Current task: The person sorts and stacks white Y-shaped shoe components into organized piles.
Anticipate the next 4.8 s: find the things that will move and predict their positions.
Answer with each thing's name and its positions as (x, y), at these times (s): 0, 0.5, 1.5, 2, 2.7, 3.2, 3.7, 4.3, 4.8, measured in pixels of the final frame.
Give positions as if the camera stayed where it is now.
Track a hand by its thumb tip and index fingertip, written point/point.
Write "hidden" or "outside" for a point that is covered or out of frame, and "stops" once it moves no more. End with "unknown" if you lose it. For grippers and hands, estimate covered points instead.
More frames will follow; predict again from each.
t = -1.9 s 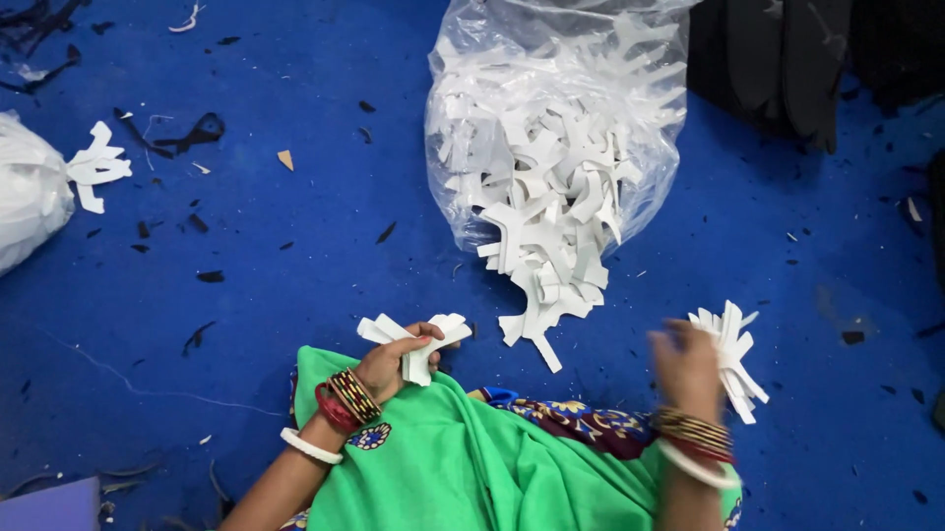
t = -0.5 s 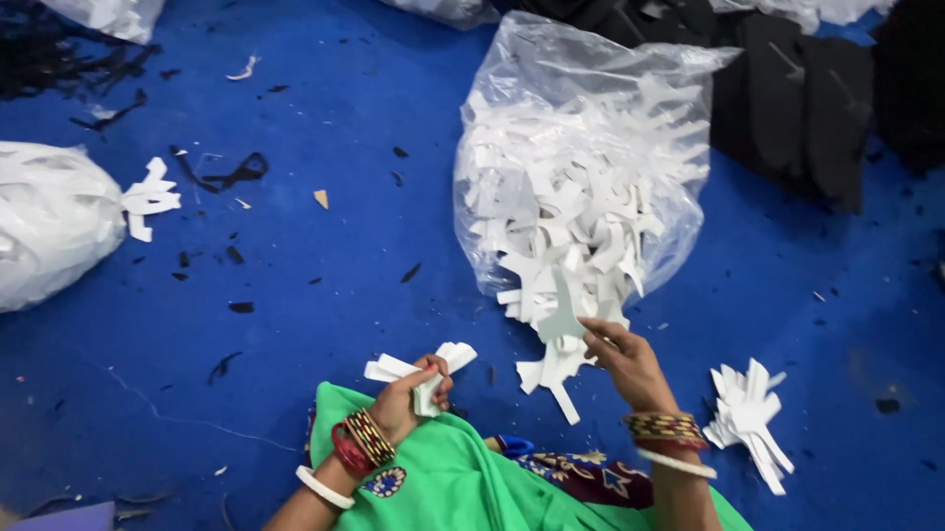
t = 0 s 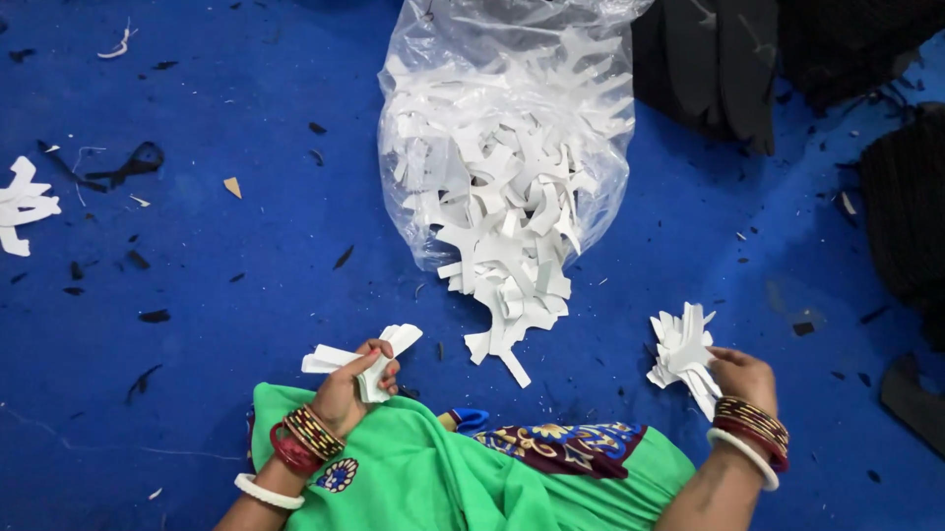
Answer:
stack of white Y-shaped pieces: (366, 369) (378, 377) (376, 376) (382, 370) (377, 381) (380, 385) (385, 377) (379, 368) (378, 364)
white Y-shaped piece: hidden hidden hidden (504, 264) (402, 395) (387, 388) (391, 376) (381, 370) hidden
white Y-shaped piece: hidden hidden hidden hidden hidden hidden (464, 240) (505, 318) (594, 327)
left hand: (377, 352)/(387, 355) (382, 364)/(405, 351) (347, 346)/(406, 343) (387, 350)/(409, 350) (365, 365)/(412, 365) (383, 355)/(421, 363) (376, 348)/(413, 358) (380, 342)/(398, 366) (371, 336)/(396, 363)
right hand: (713, 359)/(713, 345) (420, 366)/(407, 360) (409, 360)/(381, 351) (487, 283)/(496, 266) (409, 382)/(396, 376) (384, 381)/(383, 359) (455, 265)/(459, 250) (519, 314)/(510, 301) (592, 337)/(585, 331)

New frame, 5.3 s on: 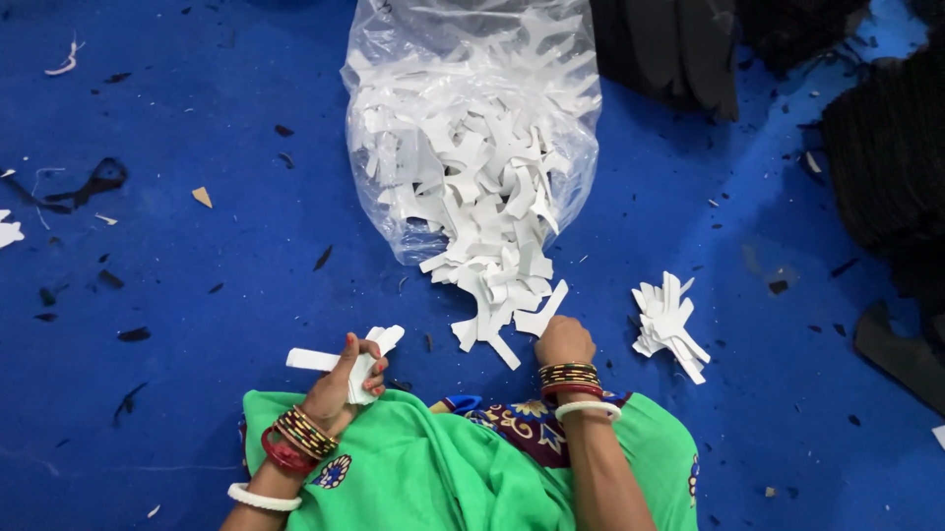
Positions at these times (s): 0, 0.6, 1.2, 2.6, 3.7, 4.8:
white Y-shaped piece: (539, 317) (664, 306) (656, 316) (656, 316) hidden hidden
white Y-shaped piece: hidden hidden (500, 322) (354, 363) (352, 366) hidden
white Y-shaped piece: hidden hidden hidden (465, 315) (612, 302) (642, 327)
white Y-shaped piece: hidden hidden hidden hidden (450, 360) (382, 370)
left hand: (349, 335)/(375, 360) (347, 337)/(372, 358) (343, 335)/(370, 357) (344, 338)/(373, 348) (346, 338)/(372, 357) (352, 372)/(396, 340)
right hand: (550, 335)/(558, 331) (676, 324)/(697, 313) (514, 326)/(528, 317) (450, 337)/(459, 334) (635, 325)/(637, 301) (417, 375)/(406, 368)

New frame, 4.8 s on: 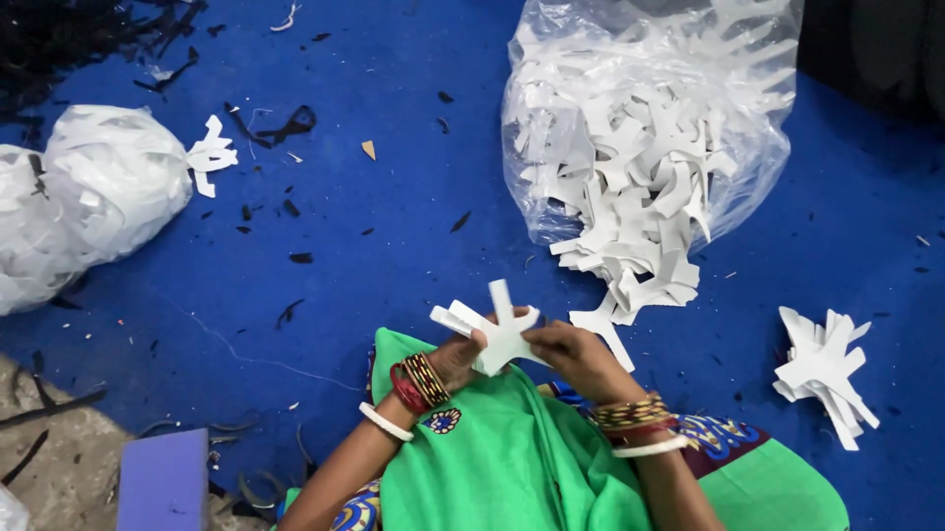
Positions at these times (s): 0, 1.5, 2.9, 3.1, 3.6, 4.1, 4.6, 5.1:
white Y-shaped piece: (600, 320) (517, 328) (507, 331) (511, 334) (823, 347) (825, 364) stops
white Y-shaped piece: hidden hidden hidden hidden hidden (661, 284) (651, 282) (509, 322)
left hand: (481, 331)/(521, 311) (477, 316)/(520, 310) (499, 337)/(526, 309) (506, 340)/(526, 313) (494, 321)/(501, 325) (489, 318)/(496, 327) (493, 317)/(500, 324) (500, 329)/(518, 311)
right hand: (537, 350)/(526, 340) (543, 355)/(543, 335) (517, 347)/(522, 321) (525, 345)/(531, 324) (821, 367)/(859, 364) (659, 294)/(675, 276) (664, 284)/(670, 269) (532, 323)/(537, 316)

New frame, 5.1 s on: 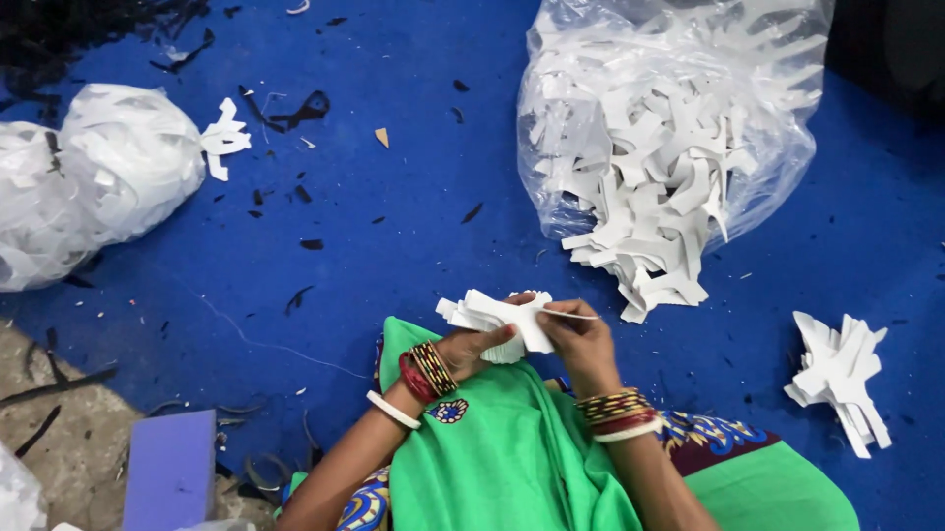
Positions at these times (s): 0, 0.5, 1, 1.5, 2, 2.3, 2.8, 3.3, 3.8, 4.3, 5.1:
stack of white Y-shaped pieces: (498, 324) (491, 317) (490, 317) (495, 320) (487, 310) (491, 312) (490, 314) (492, 316) (491, 316) (492, 316) (479, 319)
white Y-shaped piece: (521, 316) (499, 318) (496, 319) hidden hidden hidden hidden hidden hidden hidden hidden
white Y-shaped piece: (660, 289) (669, 284) (669, 292) (524, 317) (876, 318) (864, 368) (864, 368) (864, 368) (864, 368) (864, 368) hidden
white Y-shaped piece: hidden hidden hidden (649, 291) (649, 291) (649, 291) (651, 291) (658, 304) (551, 292) (508, 315) (898, 360)
left hand: (513, 322)/(531, 305) (503, 307)/(513, 315) (501, 307)/(512, 314) (513, 321)/(530, 298) (495, 299)/(511, 299) (498, 301)/(513, 301) (501, 302)/(517, 306) (502, 304)/(517, 306) (499, 305)/(520, 306) (500, 307)/(523, 310) (493, 306)/(509, 313)
right hand: (544, 317)/(549, 311) (675, 291)/(679, 272) (669, 319)/(672, 305) (536, 341)/(537, 322) (823, 326)/(831, 315) (737, 314)/(743, 307) (638, 305)/(651, 279) (664, 301)/(661, 281) (572, 306)/(565, 285) (540, 328)/(513, 300) (614, 303)/(633, 293)

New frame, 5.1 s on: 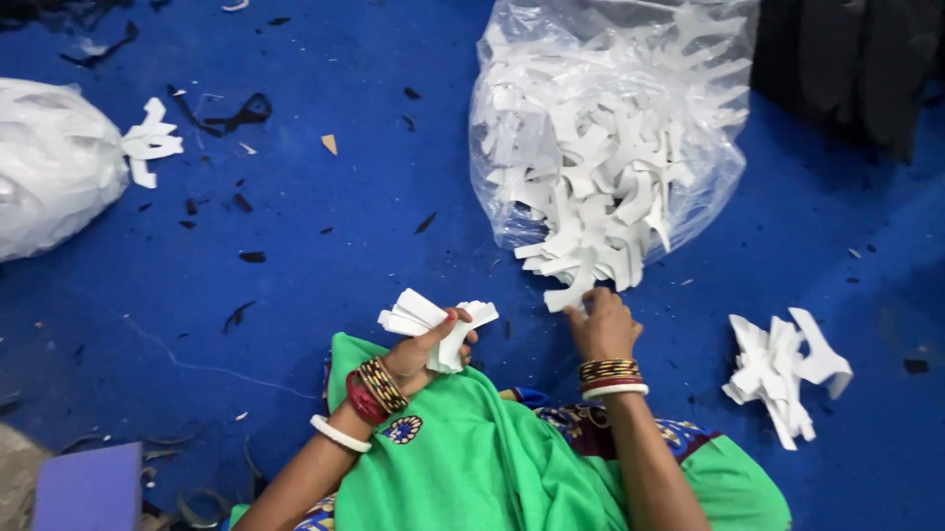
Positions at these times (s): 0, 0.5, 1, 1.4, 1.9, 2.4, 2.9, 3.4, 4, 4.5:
white Y-shaped piece: (577, 292) (773, 367) (773, 375) (773, 375) (773, 375) (773, 375) (773, 375) (773, 375) hidden hidden
white Y-shaped piece: hidden hidden (635, 246) (582, 313) (522, 326) (491, 321) (468, 336) (449, 332) stops
white Y-shaped piece: hidden hidden hidden hidden hidden hidden hidden (556, 315) (621, 324) (655, 318)
left hand: (454, 314)/(470, 321) (460, 317)/(475, 325) (458, 318)/(473, 323) (458, 314)/(471, 322) (442, 314)/(467, 312) (456, 328)/(486, 316) (465, 325)/(484, 319) (434, 297)/(463, 325) (446, 305)/(468, 323) (442, 304)/(465, 321)
right hand: (572, 311)/(590, 300) (796, 370)/(813, 365) (622, 284)/(621, 259) (616, 322)/(616, 313) (549, 334)/(541, 318) (513, 322)/(503, 314) (505, 330)/(497, 314) (541, 329)/(540, 309) (644, 325)/(641, 311) (680, 319)/(679, 309)

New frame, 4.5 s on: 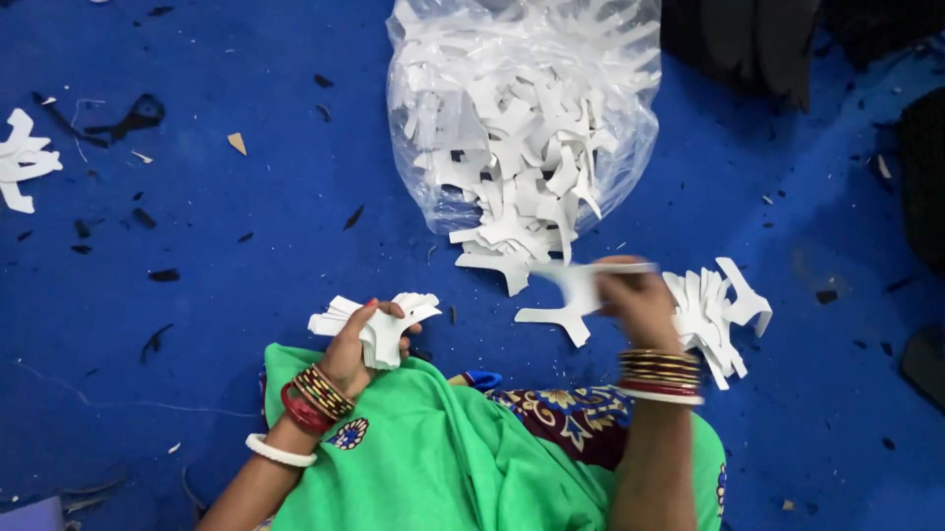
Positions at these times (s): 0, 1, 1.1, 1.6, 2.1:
white Y-shaped piece: (582, 282) (701, 315) stops
white Y-shaped piece: (569, 317) (570, 312) (572, 303) (428, 310) (399, 323)
left hand: (371, 301)/(398, 315) (375, 301)/(402, 315) (376, 301)/(404, 315) (378, 301)/(417, 306) (389, 309)/(410, 319)
right hand: (606, 280)/(605, 270) (565, 330)/(587, 316) (576, 318)/(586, 310) (443, 323)/(441, 303) (455, 305)/(460, 300)

